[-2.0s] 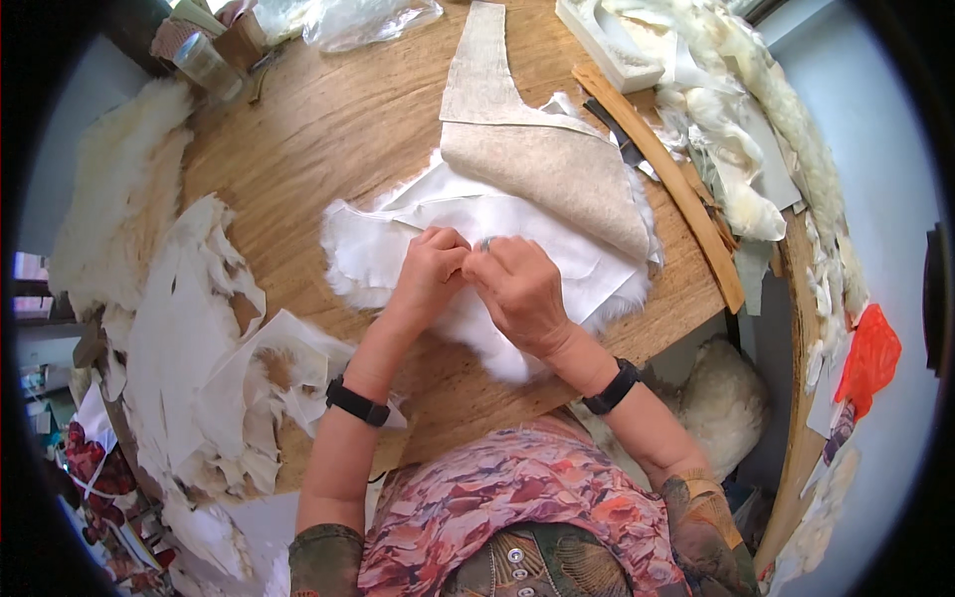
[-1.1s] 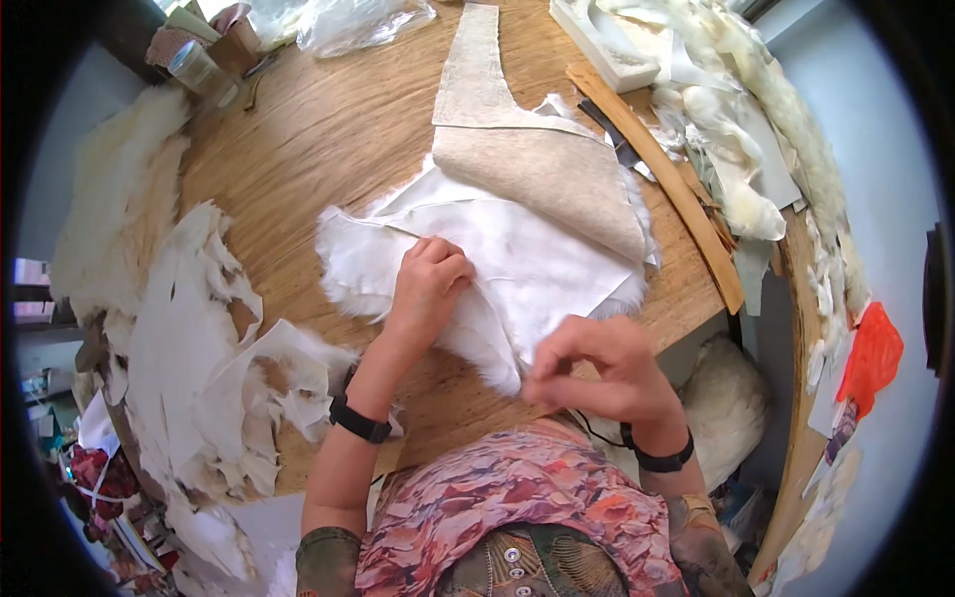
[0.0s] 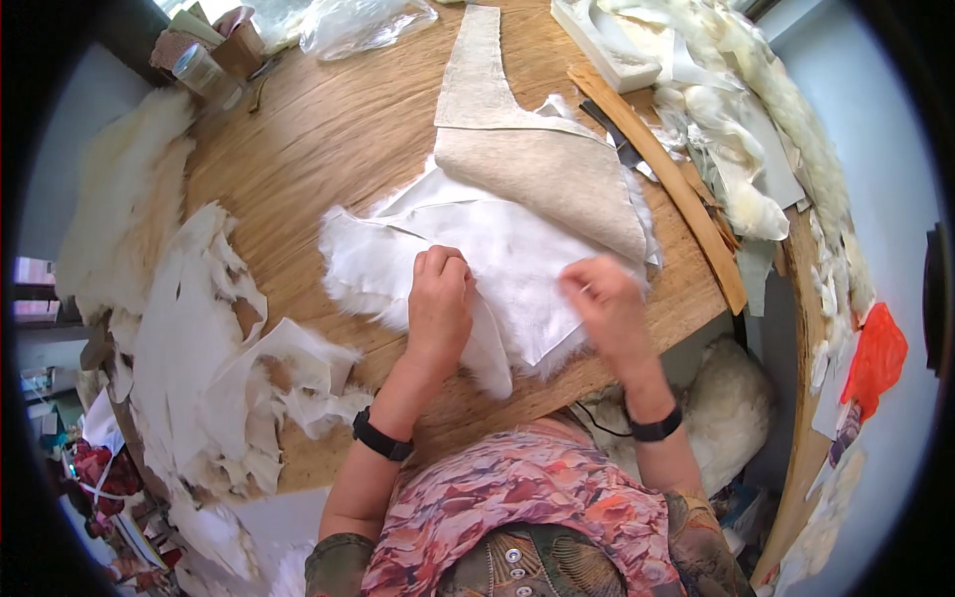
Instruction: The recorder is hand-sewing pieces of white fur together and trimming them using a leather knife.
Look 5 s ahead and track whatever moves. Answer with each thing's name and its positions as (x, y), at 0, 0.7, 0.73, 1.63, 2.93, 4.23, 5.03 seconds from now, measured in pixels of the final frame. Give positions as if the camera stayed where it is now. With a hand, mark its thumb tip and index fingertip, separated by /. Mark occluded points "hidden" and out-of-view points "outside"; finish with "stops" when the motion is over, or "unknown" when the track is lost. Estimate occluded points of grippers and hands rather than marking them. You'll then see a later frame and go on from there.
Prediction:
white fur panel: (507, 272) (475, 357) stops
sewing needle with thread: (564, 284) (493, 301) (491, 302) (493, 352) (457, 226) hidden hidden
left hand: (466, 279)/(462, 277) (490, 300)/(488, 286) (480, 294)/(477, 281) (481, 303)/(479, 290) (453, 287)/(458, 270) (470, 288)/(434, 247) (484, 277)/(443, 237)
right hand: (571, 282)/(570, 279) (502, 303)/(499, 300) (499, 311)/(497, 307) (510, 342)/(508, 333) (473, 213)/(464, 225) (632, 73)/(626, 74) (493, 102)/(500, 102)

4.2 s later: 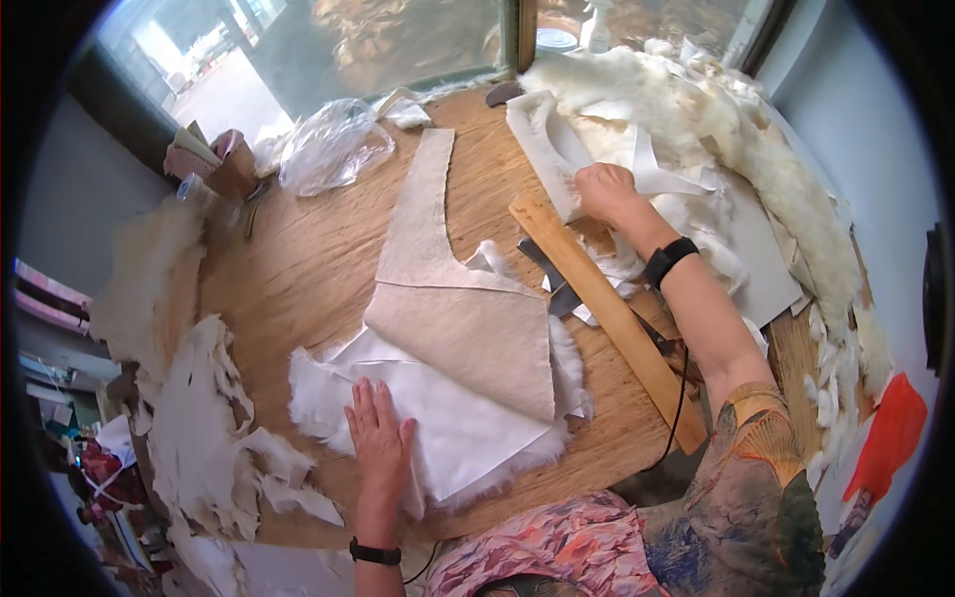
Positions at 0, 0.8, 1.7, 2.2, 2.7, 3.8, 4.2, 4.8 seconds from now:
beige pattern template: (455, 321) (444, 318) (382, 403) (379, 425) (364, 396) (388, 454) stops
long wooden ruler: (612, 316) (612, 316) (612, 316) (612, 316) (612, 316) (608, 290) (586, 310) (446, 388)
left hand: (410, 422)/(379, 386) (420, 416)/(385, 380) (361, 444)/(346, 421) (348, 444)/(340, 426) (328, 444)/(305, 421) (360, 425)/(332, 397) (349, 426)/(321, 401) (347, 422)/(308, 406)
right hand: (590, 190)/(585, 191) (440, 244)/(449, 243) (421, 447)/(421, 434) (398, 397)/(399, 386) (396, 434)/(358, 394) (616, 316)/(637, 301) (583, 351)/(594, 310) (534, 284)/(543, 261)

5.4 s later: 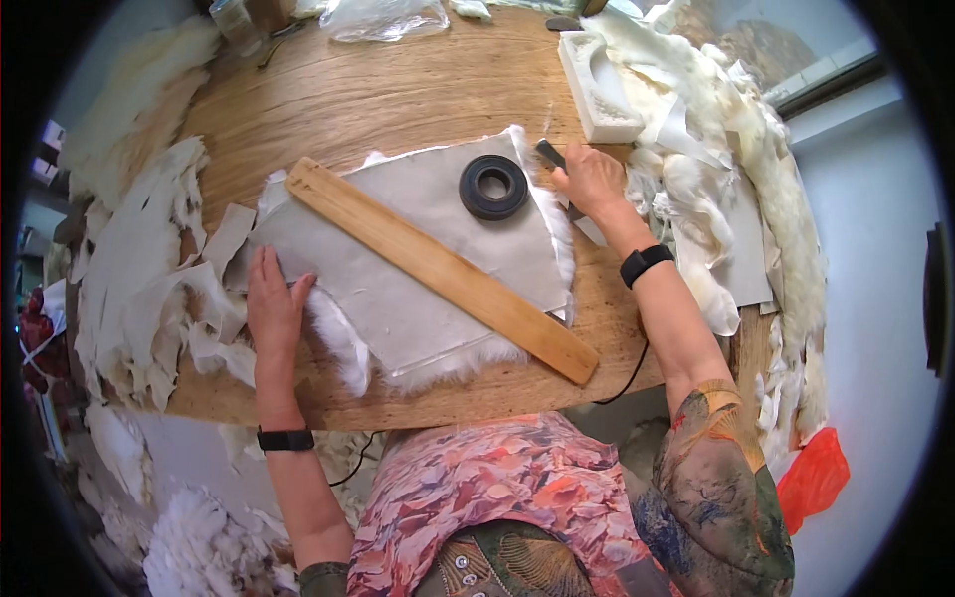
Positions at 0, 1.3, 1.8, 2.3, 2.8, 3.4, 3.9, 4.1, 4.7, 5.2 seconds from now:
white fur panel: (343, 343) (338, 317) (331, 315) (320, 317) (340, 332) (340, 332) (340, 330) (347, 322) (453, 360) (455, 361)
long wooden ruler: (443, 270) (443, 270) (443, 270) (443, 270) (443, 270) (440, 257) (422, 222) (388, 218) (397, 235) (397, 235)
metal leather knife: (561, 167) (383, 311) (390, 325) (353, 297) (352, 263) (525, 319) (502, 260) (470, 238) (591, 223) (574, 246)
small white fur offcut: hidden hidden hidden (365, 354) (310, 393) hidden hidden hidden hidden hidden
left hand: (308, 276)/(271, 250) (380, 366)/(371, 348) (369, 351)/(365, 345) (361, 353)/(360, 349) (307, 420)/(304, 418) (410, 384)/(408, 354) (412, 393)/(409, 375) (419, 398)/(415, 386) (564, 336)/(563, 336) (556, 331)/(556, 334)
right hand: (560, 170)/(576, 160) (371, 319)/(363, 302) (382, 337)/(373, 321) (350, 310)/(339, 295) (342, 266)/(347, 263) (513, 326)/(543, 303) (499, 269)/(515, 233) (469, 249)/(478, 213) (560, 199)/(555, 224) (560, 251)/(545, 251)

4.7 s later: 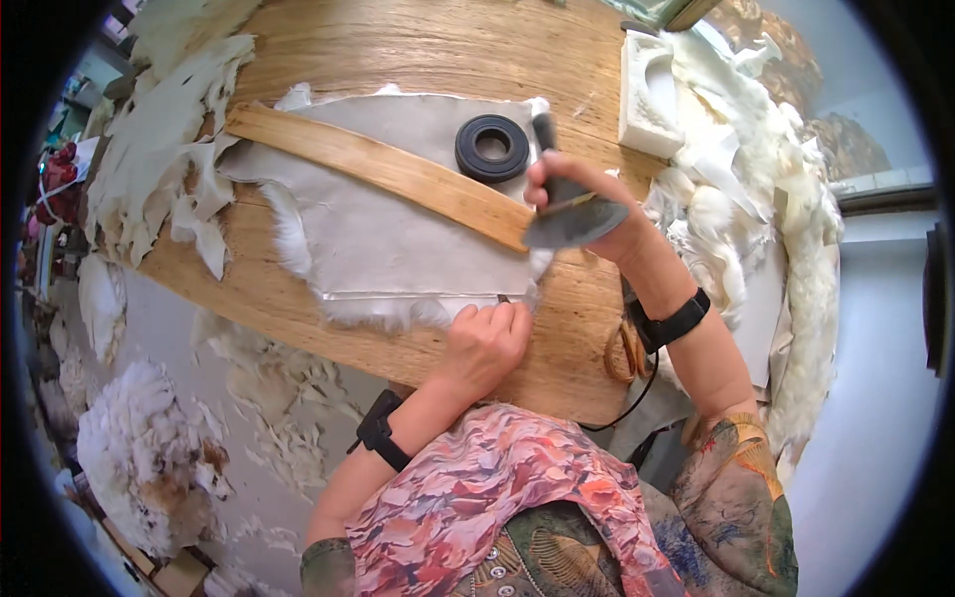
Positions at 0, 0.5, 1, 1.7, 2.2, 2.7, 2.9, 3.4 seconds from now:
white fur panel: (395, 310) (404, 316) (404, 320) (387, 321) (451, 301) (451, 301) (451, 301) (443, 318)
beige pattern template: (388, 224) (388, 224) (388, 224) (388, 224) (388, 224) (359, 200) (350, 201) (336, 206)
long wooden ruler: (385, 169) (385, 169) (385, 169) (385, 169) (385, 169) (358, 152) stops
metal leather knife: (564, 201) (544, 227) (519, 260) (521, 270) (553, 172) (416, 178) stops
left hand: (514, 327)/(511, 326) (507, 319)/(506, 322) (518, 325)/(515, 324) (501, 323)/(500, 320) (329, 326)/(326, 314) (315, 268)/(342, 237) (315, 266)/(341, 238) (291, 266)/(306, 240)
right hand: (542, 170)/(530, 196) (530, 229)/(516, 225) (506, 281)/(496, 270) (516, 294)/(506, 283) (514, 157)/(532, 183) (405, 192)/(429, 160) stops

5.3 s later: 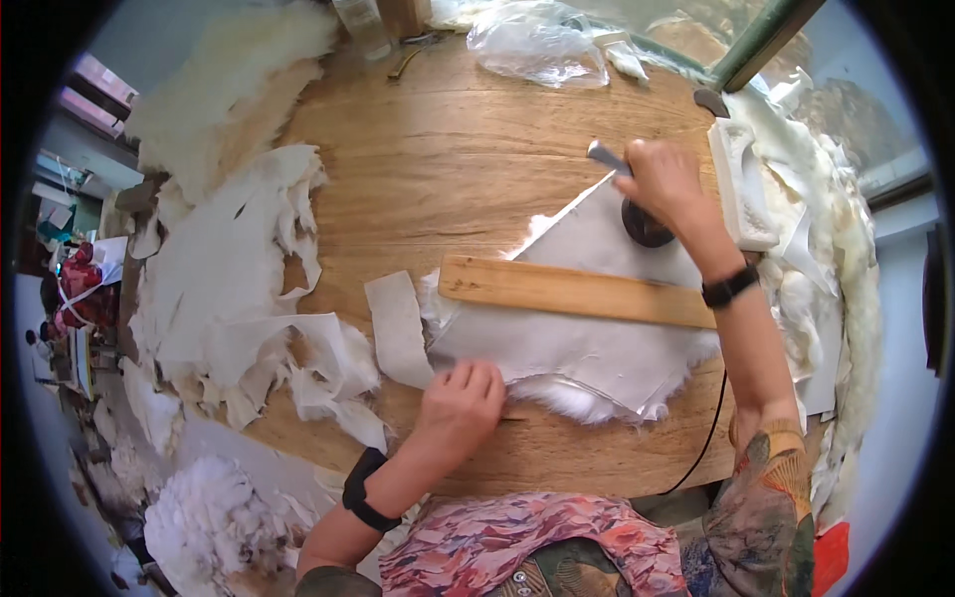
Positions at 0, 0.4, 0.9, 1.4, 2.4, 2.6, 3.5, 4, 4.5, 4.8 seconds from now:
white fur panel: (567, 397) (568, 391) (568, 391) (568, 391) (566, 395) (565, 395) (550, 411) stops
beige pattern template: (567, 331) (561, 343) (530, 348) (508, 324) (508, 324) (508, 324) (508, 324) (529, 324) (545, 337) (594, 285)
long wooden ruler: (589, 294) (598, 292) (592, 289) (604, 327) (606, 320) (606, 320) (606, 320) (606, 320) (611, 330) (706, 334)
metal leather knife: (619, 164) (613, 295) (615, 307) (593, 309) (495, 321) (495, 320) (482, 325) (645, 308) (619, 353) (716, 349)
small white fur offcut: hidden hidden hidden hidden hidden hidden (449, 293) (319, 129) stops
left hand: (493, 397)/(498, 374) (455, 403)/(464, 370) (440, 425)/(451, 394) (411, 361)/(409, 350) (457, 293)/(453, 285) (458, 295)/(454, 286) (444, 288)/(438, 288) (431, 362)/(430, 303) (444, 406)/(461, 393) (515, 230)/(493, 169)
right hand: (629, 176)/(638, 168) (611, 304)/(634, 286) (602, 321)/(633, 293) (571, 321)/(601, 320) (478, 315)/(479, 301) (476, 315)/(477, 302) (456, 330)/(459, 312) (621, 306)/(629, 328) (604, 361)/(642, 351) (700, 357)/(721, 349)

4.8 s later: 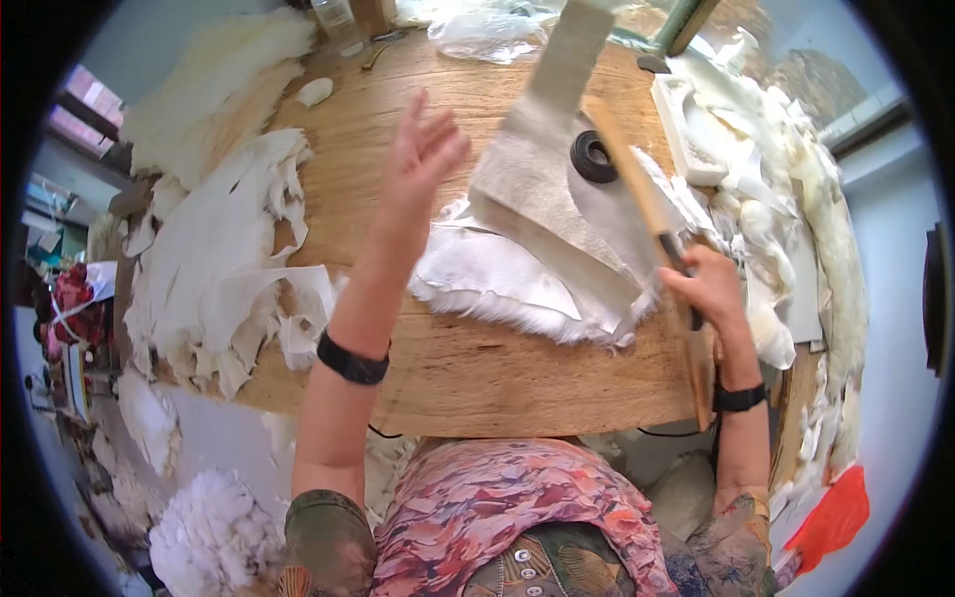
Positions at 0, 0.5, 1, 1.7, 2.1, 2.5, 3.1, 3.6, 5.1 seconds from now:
white fur panel: (515, 291) (520, 298) (520, 291) (538, 301) (541, 306) (541, 310) (542, 314) (494, 234) (494, 234)
beige pattern template: (545, 194) (551, 175) stops
long wooden ruler: (668, 254) (519, 264) (522, 271) (505, 268) stops
metal leather knife: (682, 269) (561, 281) (557, 283) (452, 172) (437, 236) (431, 243) (460, 255) (533, 281) (615, 248)
long white fur strip: hidden hidden hidden hidden hidden hidden (493, 311) (464, 302) hidden
left hand: (471, 151)/(452, 113) (469, 337)/(467, 307) (466, 326)/(458, 306) (434, 268)/(429, 272) (425, 273)/(426, 278) (425, 275)/(425, 278) (420, 273)/(422, 278) (365, 270)/(366, 272) (222, 303)/(214, 292)
right hand: (666, 275)/(688, 270) (560, 293)/(584, 262) (559, 298)/(576, 263) (462, 144)/(448, 165) (440, 253)/(430, 254) (429, 259)/(422, 254) (458, 276)/(448, 269) (527, 297)/(520, 293) (503, 389)/(488, 356)

